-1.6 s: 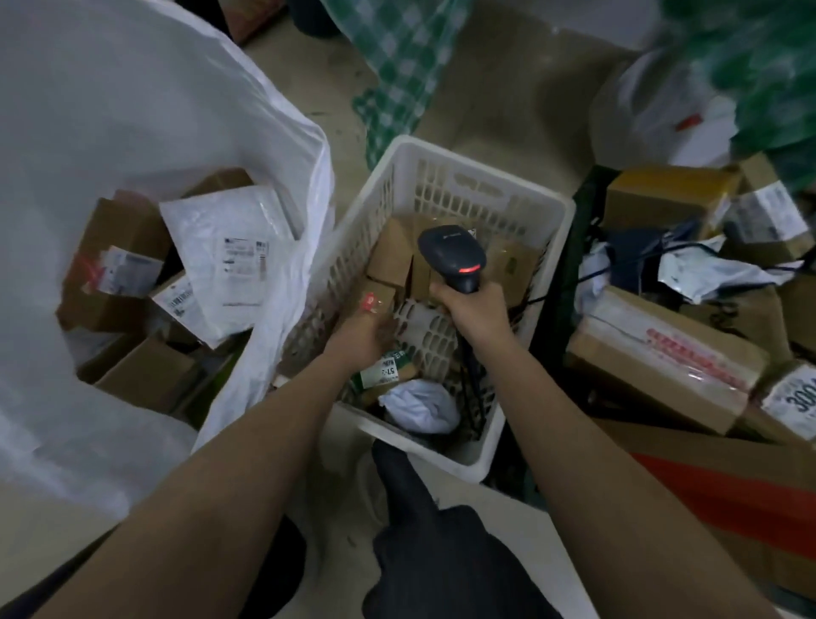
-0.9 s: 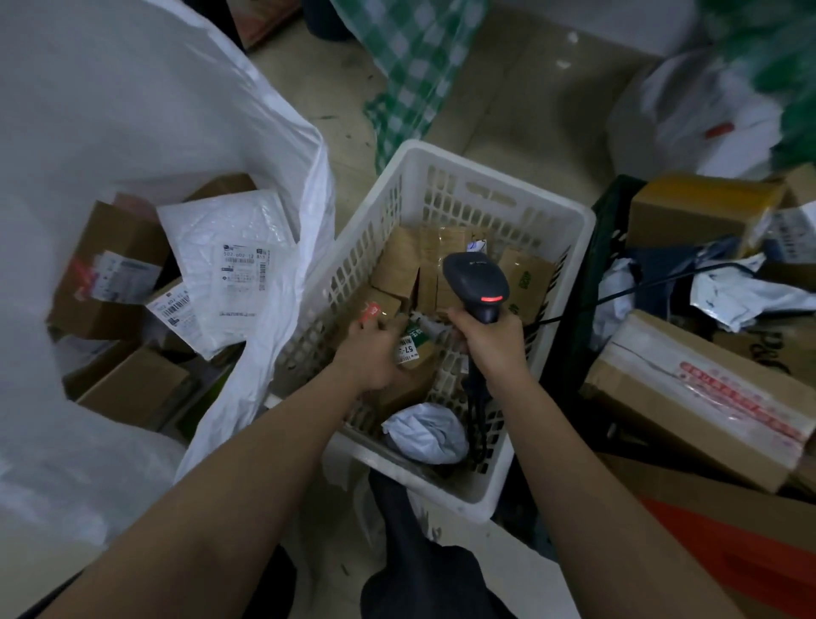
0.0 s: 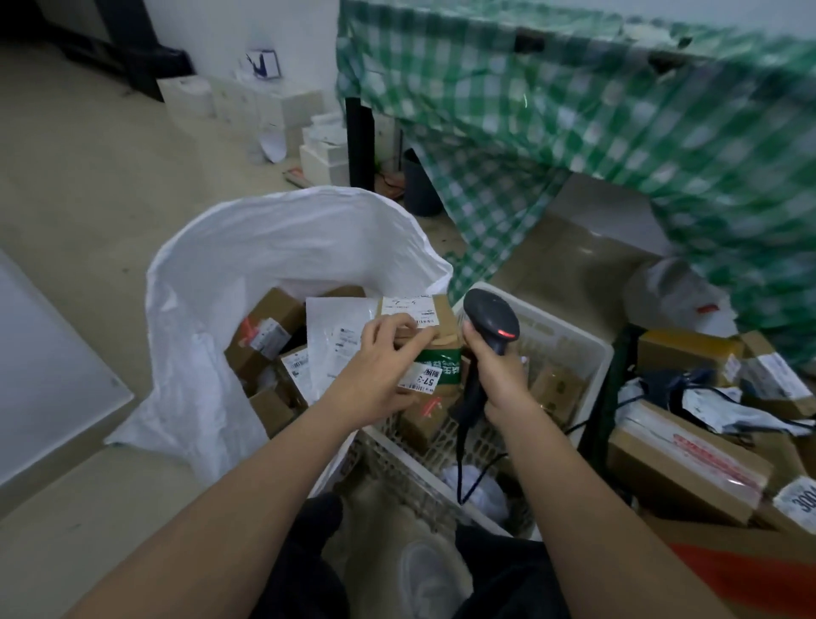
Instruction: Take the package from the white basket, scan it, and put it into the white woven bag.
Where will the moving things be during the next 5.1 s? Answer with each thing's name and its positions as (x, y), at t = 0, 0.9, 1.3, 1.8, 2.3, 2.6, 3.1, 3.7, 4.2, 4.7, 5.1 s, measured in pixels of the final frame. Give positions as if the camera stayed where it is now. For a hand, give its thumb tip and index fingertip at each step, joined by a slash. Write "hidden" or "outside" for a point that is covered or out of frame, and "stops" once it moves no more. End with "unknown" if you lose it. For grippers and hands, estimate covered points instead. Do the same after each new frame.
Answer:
black barcode scanner: (488, 338) (487, 324) (475, 332) (492, 334) (509, 331) (494, 329) (445, 356) (440, 360) (446, 328) (450, 328) (558, 352)
cardboard box with green tape: (420, 342) (409, 308) (403, 384) (410, 359) (424, 346) (412, 335) (384, 333) (380, 333) (317, 314) (317, 308) (307, 313)
left hand: (425, 398)/(434, 327) (391, 319)/(369, 287) (394, 341)/(367, 321) (375, 310)/(350, 320) (401, 323)/(378, 310) (385, 332)/(352, 302) (361, 321)/(346, 300) (358, 319)/(340, 294) (285, 301)/(257, 287) (343, 307)/(323, 290) (472, 355)/(467, 346)
right hand: (457, 322)/(462, 332) (458, 323)/(466, 320) (439, 354)/(443, 348) (449, 345)/(460, 343) (471, 335)/(484, 336) (457, 341)/(468, 335) (431, 376)/(448, 379) (439, 387)/(454, 393) (434, 347)/(441, 358) (440, 349)/(453, 362) (533, 363)/(539, 375)

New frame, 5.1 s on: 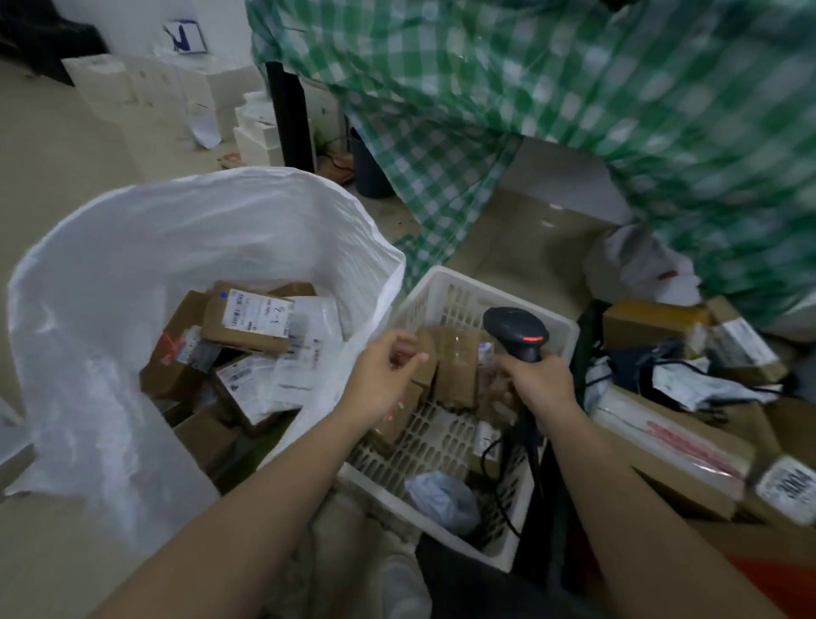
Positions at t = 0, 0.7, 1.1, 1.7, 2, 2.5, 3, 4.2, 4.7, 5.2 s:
black barcode scanner: (520, 342) (527, 329) (537, 321) (467, 311) (428, 319) (384, 355) (378, 355) (509, 326) (503, 332) (503, 332)
cardboard box marked 5-3: (462, 366) (473, 362) (472, 346) (373, 335) (337, 347) (310, 337) (306, 337) (274, 407) stops
cardboard box marked 2-3: (425, 357) (425, 357) (425, 357) (425, 357) (425, 357) (425, 357) (425, 357) (425, 357) (439, 355) (442, 354)
left hand: (424, 355)/(418, 345) (489, 338)/(451, 328) (483, 334)/(447, 305) (351, 305)/(316, 276) (316, 352)/(275, 297) (292, 352)/(238, 302) (284, 352)/(230, 303) (396, 335)/(402, 328) (454, 363)/(428, 355) (454, 373)/(423, 339)
right hand: (493, 357)/(501, 370) (505, 334)/(509, 341) (510, 325)/(511, 335) (427, 317)/(434, 324) (397, 323)/(407, 344) (359, 380)/(372, 399) (357, 379)/(372, 397) (480, 331)/(481, 343) (480, 337)/(485, 348) (484, 336)/(487, 343)

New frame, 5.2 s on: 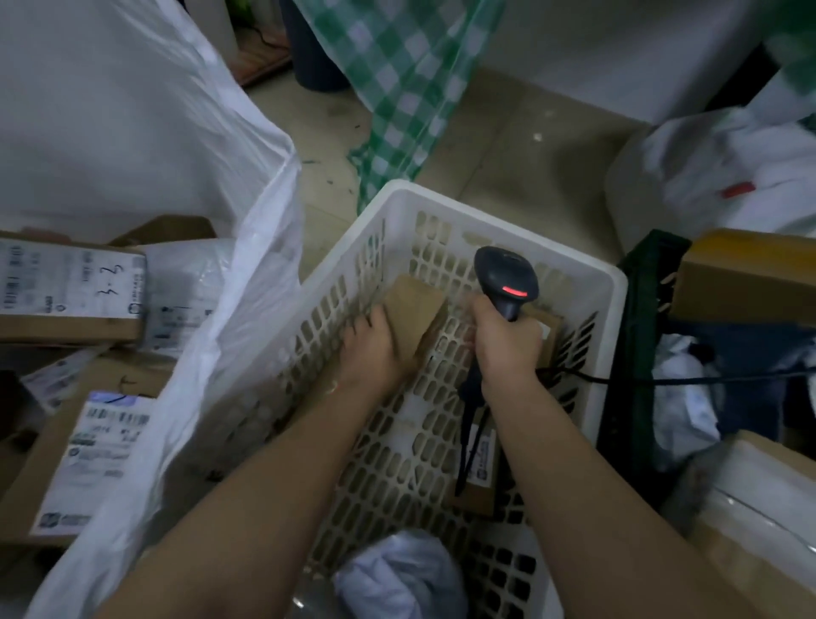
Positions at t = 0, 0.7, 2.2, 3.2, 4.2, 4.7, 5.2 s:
black barcode scanner: (505, 294) (582, 284) (114, 314) (300, 300) (298, 284) (96, 311) outside
cardboard box marked 2-3: (408, 319) (177, 303) (63, 312) (135, 326) (228, 320) (212, 354) (158, 332)
left hand: (424, 355)/(376, 302) (120, 557)/outside outside outside outside unknown
right hand: (472, 301)/(477, 315) (415, 237)/(442, 282) outside (130, 286)/(193, 281) (36, 334)/(164, 283) outside outside

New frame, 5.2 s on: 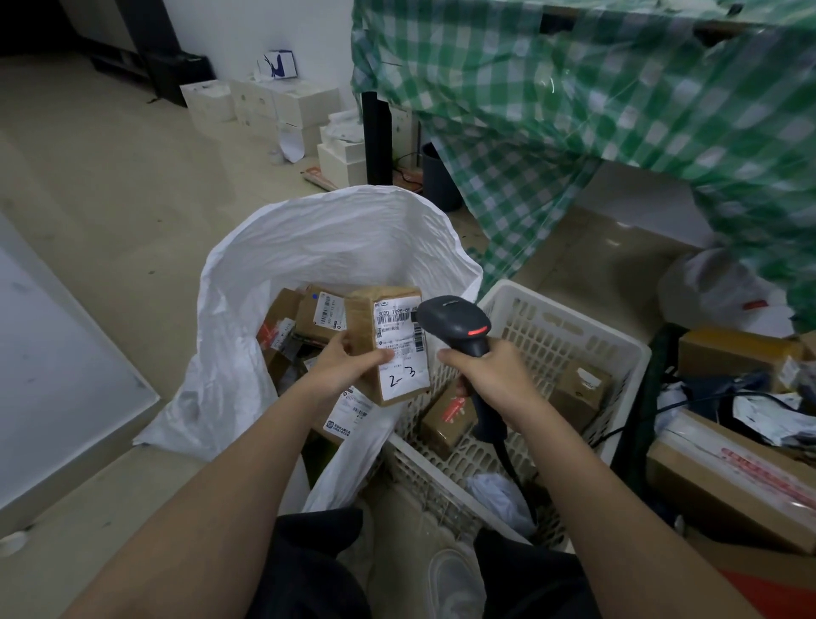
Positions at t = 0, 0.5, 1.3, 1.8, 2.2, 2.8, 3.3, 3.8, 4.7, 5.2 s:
black barcode scanner: (462, 333) (462, 348) (497, 326) (574, 338) (589, 370) (561, 364) (613, 353) (506, 329) (488, 347) (490, 336)
cardboard box marked 2-3: (389, 343) (375, 329) (358, 295) (404, 326) stops
small cardboard box with red tape: (449, 417) (449, 417) (449, 417) (449, 417) (451, 414) (454, 410) (508, 413) (429, 342) (402, 337) (387, 339)
left hand: (396, 354)/(367, 336) (381, 337)/(362, 325) (359, 292)/(347, 283) (462, 313)/(457, 307) (510, 395)/(497, 381) (482, 408)/(455, 379) (520, 438)/(514, 371) (418, 346)/(387, 305) (387, 346)/(355, 299) (374, 339)/(345, 302)
right hand: (441, 355)/(453, 365) (441, 373)/(441, 377) (472, 341)/(475, 346) (544, 341)/(549, 347) (564, 376)/(567, 383) (539, 367)/(543, 373) (582, 355)/(588, 361) (476, 339)/(482, 345) (468, 371)/(483, 388) (463, 355)/(471, 367)

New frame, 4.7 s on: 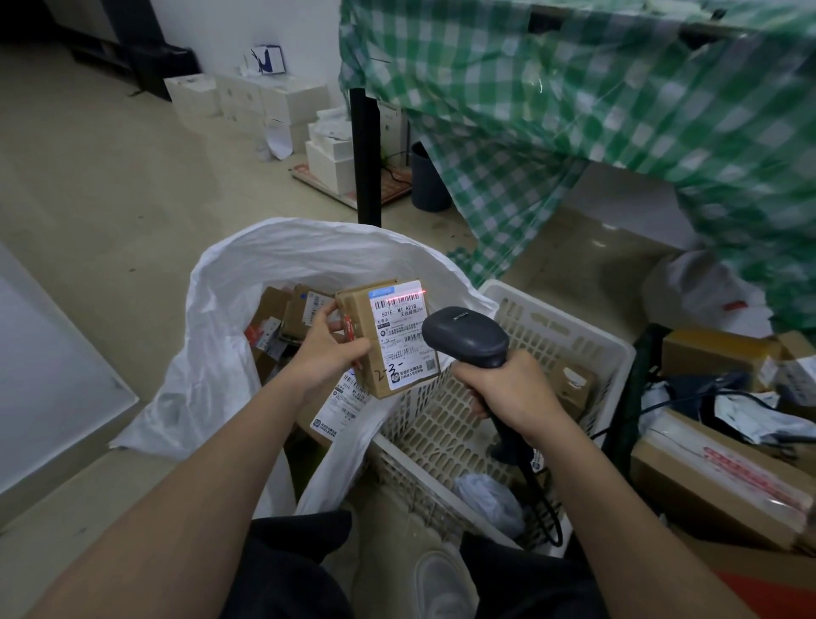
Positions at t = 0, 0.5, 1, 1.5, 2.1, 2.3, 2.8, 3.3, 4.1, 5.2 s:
black barcode scanner: (474, 347) (477, 336) (470, 333) (595, 353) (620, 368) (599, 368) (592, 378) (500, 319) (454, 348) (446, 330)
small cardboard box with red tape: (389, 337) (374, 339) (312, 306) (293, 373) stops
crumpled white plastic mailer: (491, 503) (491, 503) (491, 503) (491, 503) (491, 503) (489, 501) (506, 442) (432, 367) (382, 342) (331, 303)
left hand: (373, 346)/(341, 298) (359, 339)/(330, 301) (340, 320)/(313, 303) (468, 331)/(464, 319) (533, 435)/(521, 424) (508, 491)/(501, 467) (494, 414)/(480, 428) (404, 309)/(403, 319) (341, 299)/(345, 310) (316, 280)/(274, 286)
right hand: (455, 372)/(469, 389) (450, 355)/(458, 367) (446, 348)/(453, 359) (562, 354)/(564, 360) (590, 370)/(599, 376) (572, 371)/(581, 375) (559, 381)/(568, 386) (456, 343)/(475, 335) (429, 360)/(438, 375) (428, 349)/(442, 367)

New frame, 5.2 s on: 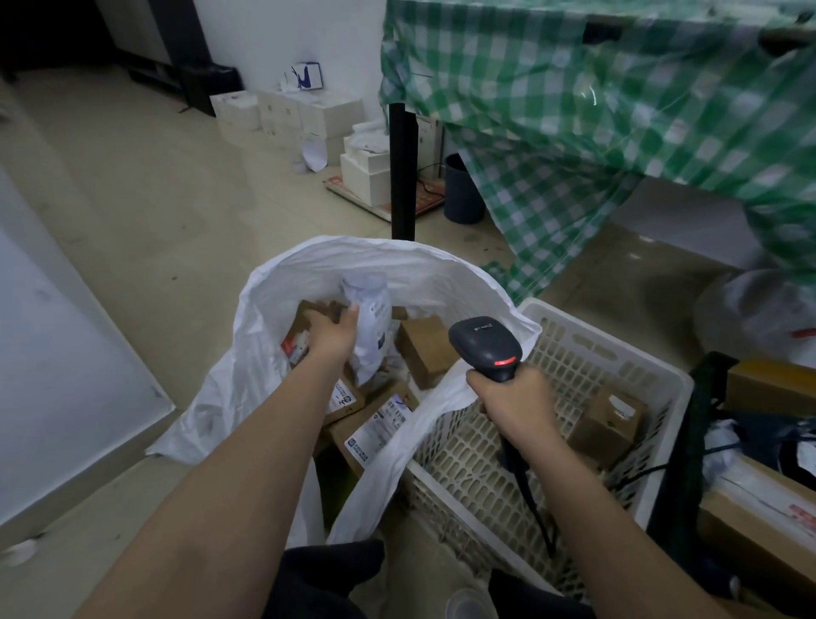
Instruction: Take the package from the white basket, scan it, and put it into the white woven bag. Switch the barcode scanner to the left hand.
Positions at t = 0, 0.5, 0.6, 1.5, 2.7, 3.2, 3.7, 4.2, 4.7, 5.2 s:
black barcode scanner: (491, 357) (527, 366) (526, 361) (554, 380) (434, 343) (437, 352) (433, 349) (454, 359) (470, 403) (484, 413)
crumpled white plastic mailer: (367, 322) (455, 343) stops
cardboard box with torn white label: (608, 424) (608, 424) (608, 424) (608, 408) (518, 364) (510, 375) (505, 396) (527, 377) (548, 372) (559, 375)
left hand: (355, 299)/(312, 304) (513, 378)/(519, 372) (527, 381)/(531, 374) (557, 394)/(547, 381) (443, 347)/(428, 332) (447, 356)/(434, 338) (441, 354)/(428, 337) (462, 378)/(456, 349) (494, 434)/(481, 426) (499, 439)/(490, 426)
right hand: (471, 377)/(486, 397) (530, 373)/(515, 376) (550, 376)/(523, 366) (578, 403)/(621, 403) (566, 340)/(576, 324) (553, 370)/(559, 359) (545, 422)/(546, 363) (573, 346)/(587, 354) (592, 346)/(614, 335) (598, 348)/(618, 335)

